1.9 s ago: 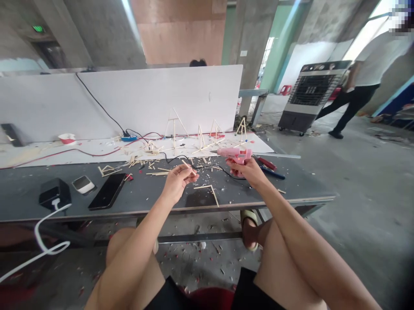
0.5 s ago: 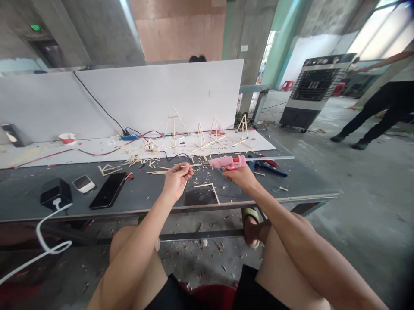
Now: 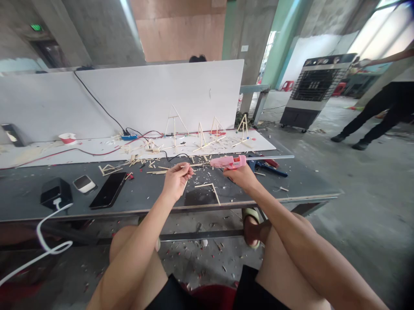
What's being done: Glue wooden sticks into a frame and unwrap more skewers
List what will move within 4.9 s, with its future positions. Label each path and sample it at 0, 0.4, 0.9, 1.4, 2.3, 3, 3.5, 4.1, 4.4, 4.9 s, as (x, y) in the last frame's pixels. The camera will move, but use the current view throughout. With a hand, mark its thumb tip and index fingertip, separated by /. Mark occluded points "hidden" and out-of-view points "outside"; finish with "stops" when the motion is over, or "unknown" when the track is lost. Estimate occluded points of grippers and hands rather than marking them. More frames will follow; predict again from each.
short wooden stick: (197, 165) (197, 165) (197, 165) (197, 166) (191, 161) (212, 166) (216, 175) (220, 182) stops
left hand: (191, 165)/(189, 165) (191, 165)/(189, 166) (190, 165)/(189, 166) (191, 165)/(189, 166) (197, 164)/(196, 170) (215, 172)/(213, 175) (201, 178)/(202, 178) (204, 184)/(206, 186) stops

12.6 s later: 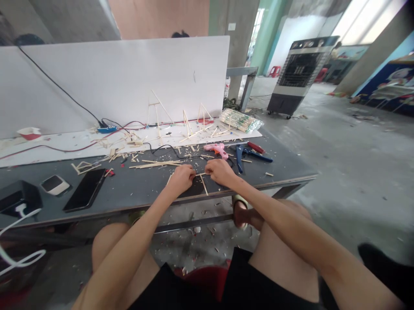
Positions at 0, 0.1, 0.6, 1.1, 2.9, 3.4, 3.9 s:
small wooden stick pyramid frame: (219, 132) (219, 132) (219, 132) (219, 132) (219, 132) (215, 130) (229, 115)
left hand: (191, 175)/(194, 180) (191, 175)/(194, 180) (192, 175)/(194, 180) (190, 175)/(192, 179) (189, 170)/(193, 173) stops

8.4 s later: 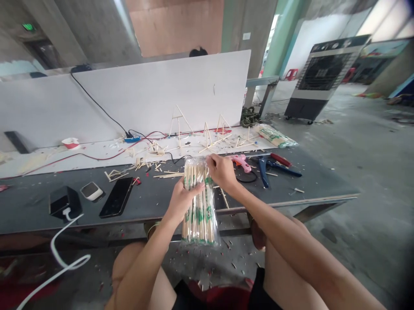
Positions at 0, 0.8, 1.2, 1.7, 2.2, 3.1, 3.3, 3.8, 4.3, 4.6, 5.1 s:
small wooden stick pyramid frame: (245, 139) (245, 139) (246, 135) (251, 125) (250, 127) (247, 132) (246, 132) (241, 131) (239, 139) stops
plastic pack of wooden skewers: (200, 202) (195, 192) (196, 189) (199, 187) (198, 187) (198, 187) (198, 188) (199, 187) (195, 192) (196, 194) (199, 204)
left hand: (205, 183)/(199, 175) (197, 173)/(190, 172) (198, 171)/(192, 170) (202, 168)/(194, 168) (201, 170)/(193, 169) (201, 170)/(194, 168) (201, 170)/(194, 168) (202, 168)/(194, 168) (197, 175)/(191, 173) (198, 178)/(194, 173) (206, 190)/(200, 179)
right hand: (208, 156)/(212, 168) (242, 146)/(239, 148) (244, 134)/(244, 134) (253, 117)/(254, 116) (251, 121)/(252, 121) (248, 126)/(250, 126) (246, 129)/(248, 130) (242, 128)/(245, 126) (250, 139)/(248, 136) (215, 154)/(211, 150) (214, 160)/(213, 168)

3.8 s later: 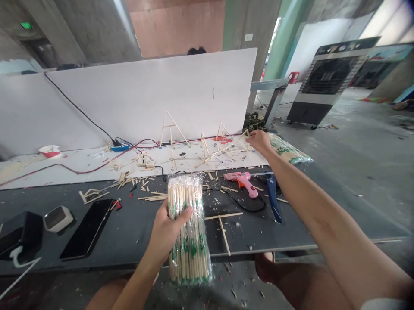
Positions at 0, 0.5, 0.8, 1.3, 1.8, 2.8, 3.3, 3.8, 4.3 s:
small wooden stick pyramid frame: (245, 144) (242, 154) stops
plastic pack of wooden skewers: (189, 230) (182, 240) (183, 247) (186, 271) (194, 259) (185, 212) (179, 217) (181, 246) (159, 265)
left hand: (193, 205)/(185, 198) (185, 217)/(180, 207) (187, 225)/(183, 210) (198, 247)/(191, 221) (189, 215)/(186, 205) (148, 167)/(152, 177) (144, 182)/(152, 178) (182, 215)/(176, 201) (156, 218)/(157, 210)
right hand: (245, 140)/(249, 137) (255, 155)/(253, 150) (212, 186)/(206, 176) (210, 203)/(209, 211) (197, 188)/(198, 199) (183, 179)/(181, 185) (176, 204)/(184, 207) (183, 183)/(192, 194) (148, 217)/(160, 218)

